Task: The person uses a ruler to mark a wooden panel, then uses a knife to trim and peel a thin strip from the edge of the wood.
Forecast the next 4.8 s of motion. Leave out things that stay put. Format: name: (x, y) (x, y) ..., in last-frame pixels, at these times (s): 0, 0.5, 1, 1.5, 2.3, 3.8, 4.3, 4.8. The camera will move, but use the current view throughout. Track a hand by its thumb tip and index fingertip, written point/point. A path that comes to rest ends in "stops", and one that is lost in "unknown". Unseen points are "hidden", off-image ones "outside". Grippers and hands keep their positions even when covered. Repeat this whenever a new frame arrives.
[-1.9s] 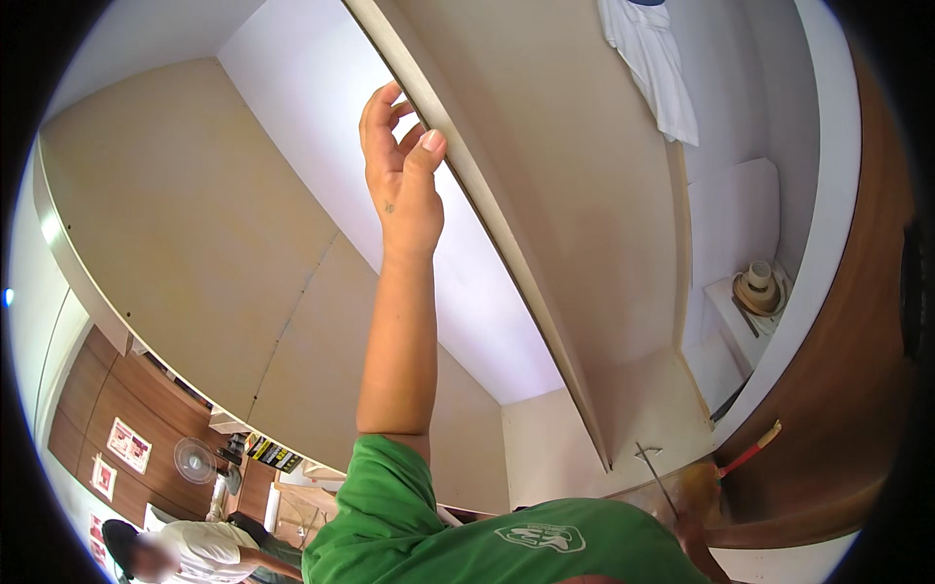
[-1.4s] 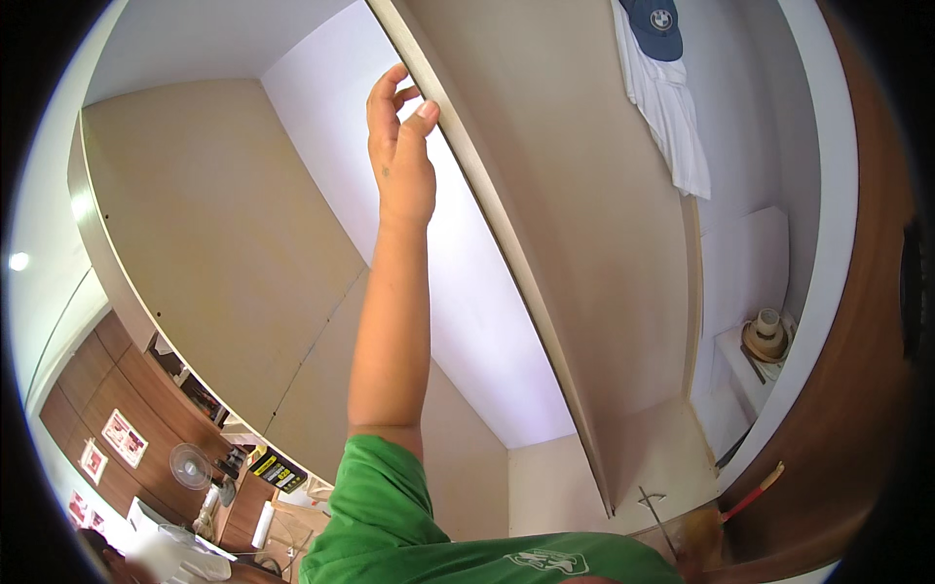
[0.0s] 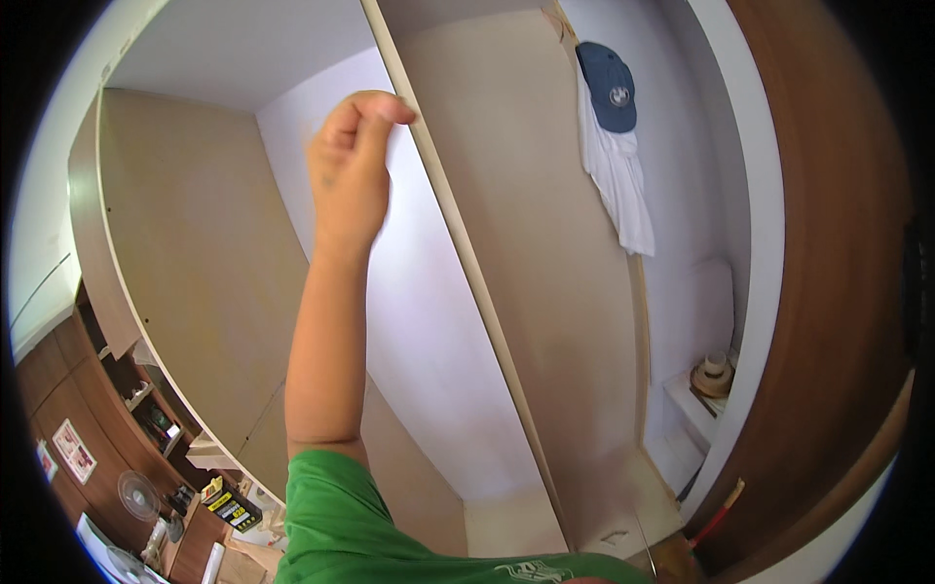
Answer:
steel ruler: (649, 555) (646, 534) (641, 508) (634, 475) (569, 485) (628, 515) stops
left hand: (404, 111)/(394, 82) (419, 544)/(446, 575) (407, 511)/(447, 548) (379, 486)/(431, 509) (576, 502)/(579, 478) outside/(376, 582) outside (511, 518)/(626, 536)
right hand: (654, 559)/(654, 572) (666, 536)/(662, 557) (658, 522)/(653, 543) (656, 514)/(656, 541) (617, 518)/(614, 544) (626, 551)/(634, 550) (627, 550)/(634, 547) (626, 548)/(631, 539)

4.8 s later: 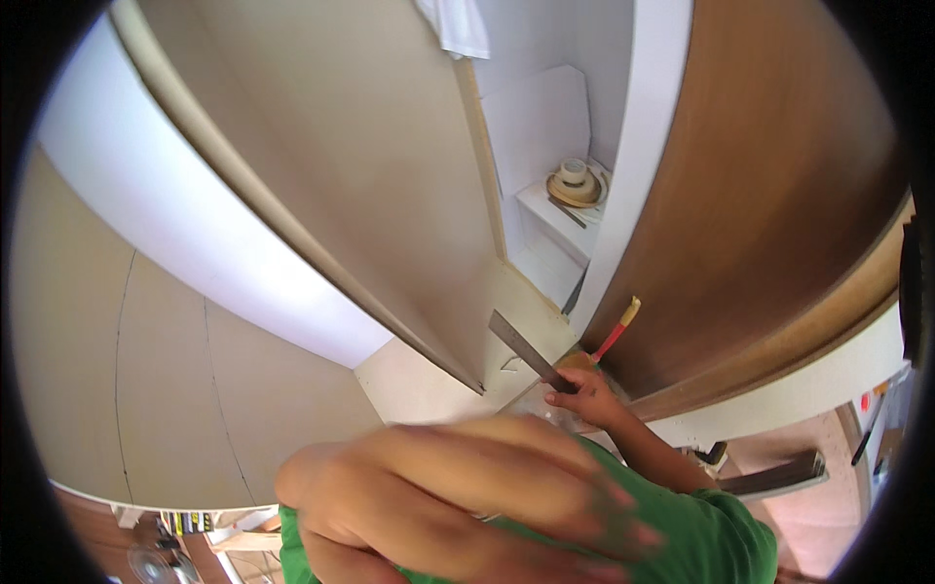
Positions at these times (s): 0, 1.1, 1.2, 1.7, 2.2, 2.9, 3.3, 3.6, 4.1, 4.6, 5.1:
steel ruler: (530, 355) (511, 252) (487, 236) (402, 200) (267, 151) (129, 116) (117, 42) hidden hidden hidden outside
left hand: outside/(621, 559) (322, 263)/(256, 209) (336, 229)/(263, 169) (334, 225)/(289, 158) (189, 213)/(188, 129) (105, 116)/(149, 67) unknown
right hand: (548, 399)/(549, 385) (499, 332)/(488, 304) (477, 321)/(466, 291) (375, 312)/(391, 264) (223, 229)/(263, 161) (149, 168)/(179, 88) (188, 120)/(239, 68) (193, 24)/(272, 49) (216, 4)/(291, 38) outside/(308, 31) outside/(330, 23)

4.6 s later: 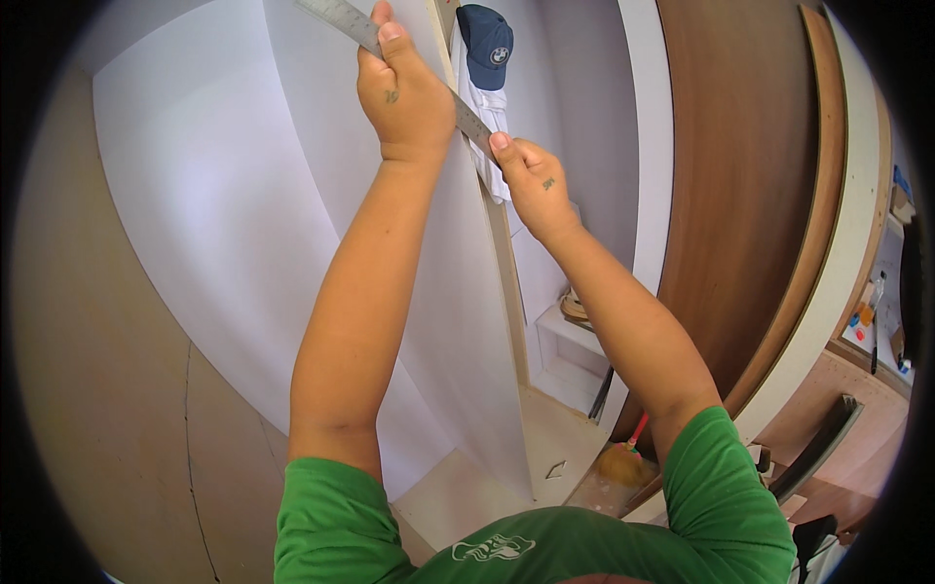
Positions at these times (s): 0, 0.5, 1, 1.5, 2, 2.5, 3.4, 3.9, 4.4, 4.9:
steel ruler: (416, 77) (455, 74) (421, 59) (446, 64) (449, 34) (419, 21) (348, 52) (309, 48) (301, 76) (314, 83)
left hand: (387, 24)/(382, 9) (410, 6)/(402, 6) outside outside outside outside outside (189, 14)/outside (167, 15)/outside (186, 14)/outside
right hand: (490, 135)/(508, 180) (503, 132)/(511, 178) (478, 98)/(492, 152) (486, 97)/(487, 148) (497, 99)/(503, 149) (477, 59)/(492, 122) outside/(447, 2) (475, 33)/(487, 41) (456, 33)/(472, 43) (472, 81)/(497, 87)

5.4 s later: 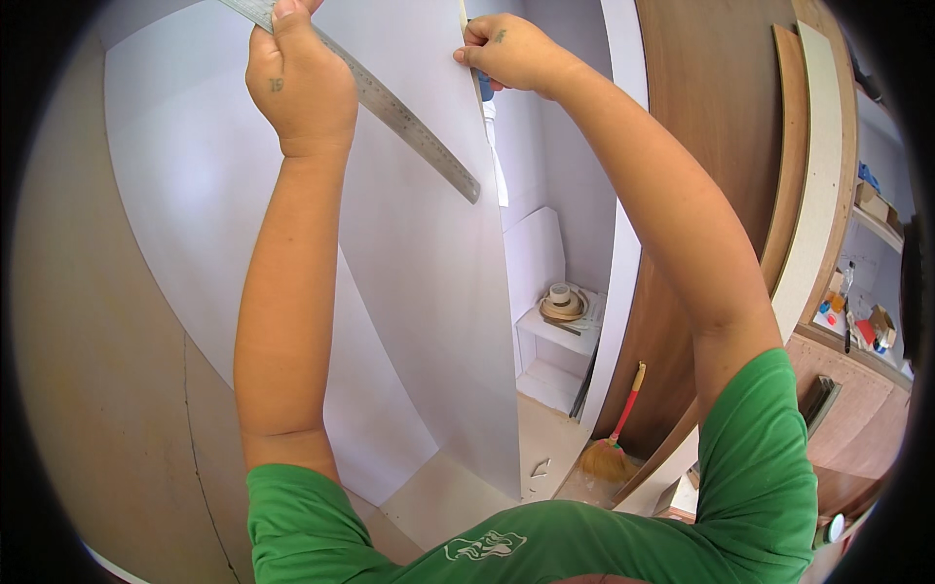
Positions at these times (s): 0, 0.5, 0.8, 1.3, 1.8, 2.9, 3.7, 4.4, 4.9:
steel ruler: (365, 88) (404, 67) (421, 27) (428, 30) (438, 34) (425, 25) (426, 11) (396, 9) (419, 23)
left hand: (277, 6)/outside outside outside outside outside outside outside outside outside
right hand: (455, 57)/(479, 65) (495, 92)/(505, 115) (480, 67)/(500, 114) (472, 51)/(489, 104) (479, 53)/(481, 103) (477, 58)/(481, 110) (489, 63)/(493, 114) (462, 45)/(472, 97) (483, 60)/(488, 109)

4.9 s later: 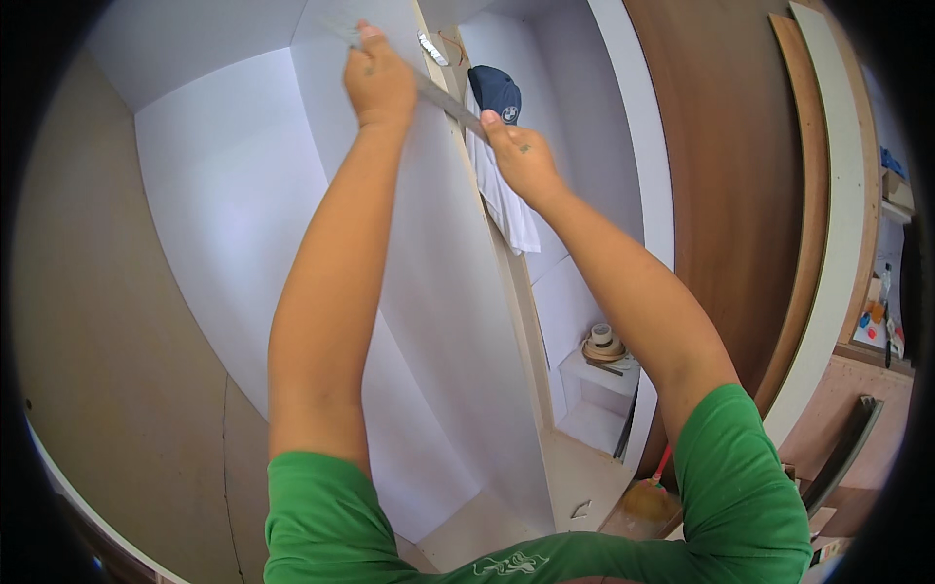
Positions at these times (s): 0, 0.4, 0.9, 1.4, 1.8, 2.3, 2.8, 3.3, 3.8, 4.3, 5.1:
steel ruler: (416, 83) (426, 69) (419, 60) (430, 55) (421, 63) (448, 64) (618, 401) (638, 525) (646, 528) stops
thin white edge strip: (432, 50) (432, 50) (432, 50) (432, 50) (432, 50) (432, 50) (442, 53) (420, 72) hidden hidden hidden
left hand: (368, 28)/(375, 34) (373, 16)/(374, 23) (365, 8)/(374, 15) (385, 0)/(394, 13) (378, 13)/(383, 15) (404, 20)/(396, 20) (434, 42)/(407, 56) (426, 60)/(413, 78) (414, 66)/(377, 83) (377, 51)/(365, 53) (396, 52)/(402, 51)
right hand: (483, 114)/(497, 161) (480, 101)/(494, 148) (478, 91)/(487, 138) (486, 88)/(496, 137) (482, 97)/(493, 145) (514, 117)/(523, 163) (628, 443)/(626, 470) (669, 542)/(666, 559) (678, 545)/(678, 557) stops

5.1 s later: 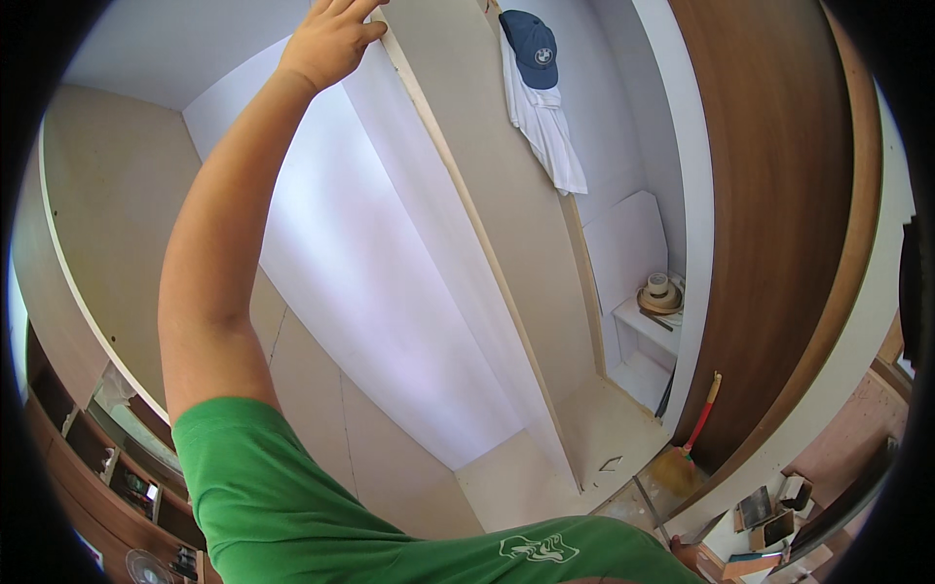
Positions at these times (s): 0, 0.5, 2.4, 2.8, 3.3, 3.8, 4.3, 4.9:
steel ruler: (652, 508) (653, 507) (749, 494) (758, 502) (748, 511) (748, 511) hidden hidden
long blade tool with black handle: hidden hidden hidden hidden hidden hidden (527, 226) (428, 35)
thin white edge strip: hidden hidden (537, 503) (573, 499) (597, 506) hidden hidden hidden
left hand: (365, 37)/(373, 34) (381, 51)/(401, 38) (538, 506)/(538, 501) (575, 500)/(574, 495) (600, 510)/(596, 504) (604, 450)/(601, 438) (446, 214)/(419, 180) (310, 44)/(330, 17)
right hand: (676, 534)/(672, 547) (677, 532)/(676, 545) (718, 535)/(722, 537) (758, 536)/(757, 543) unknown

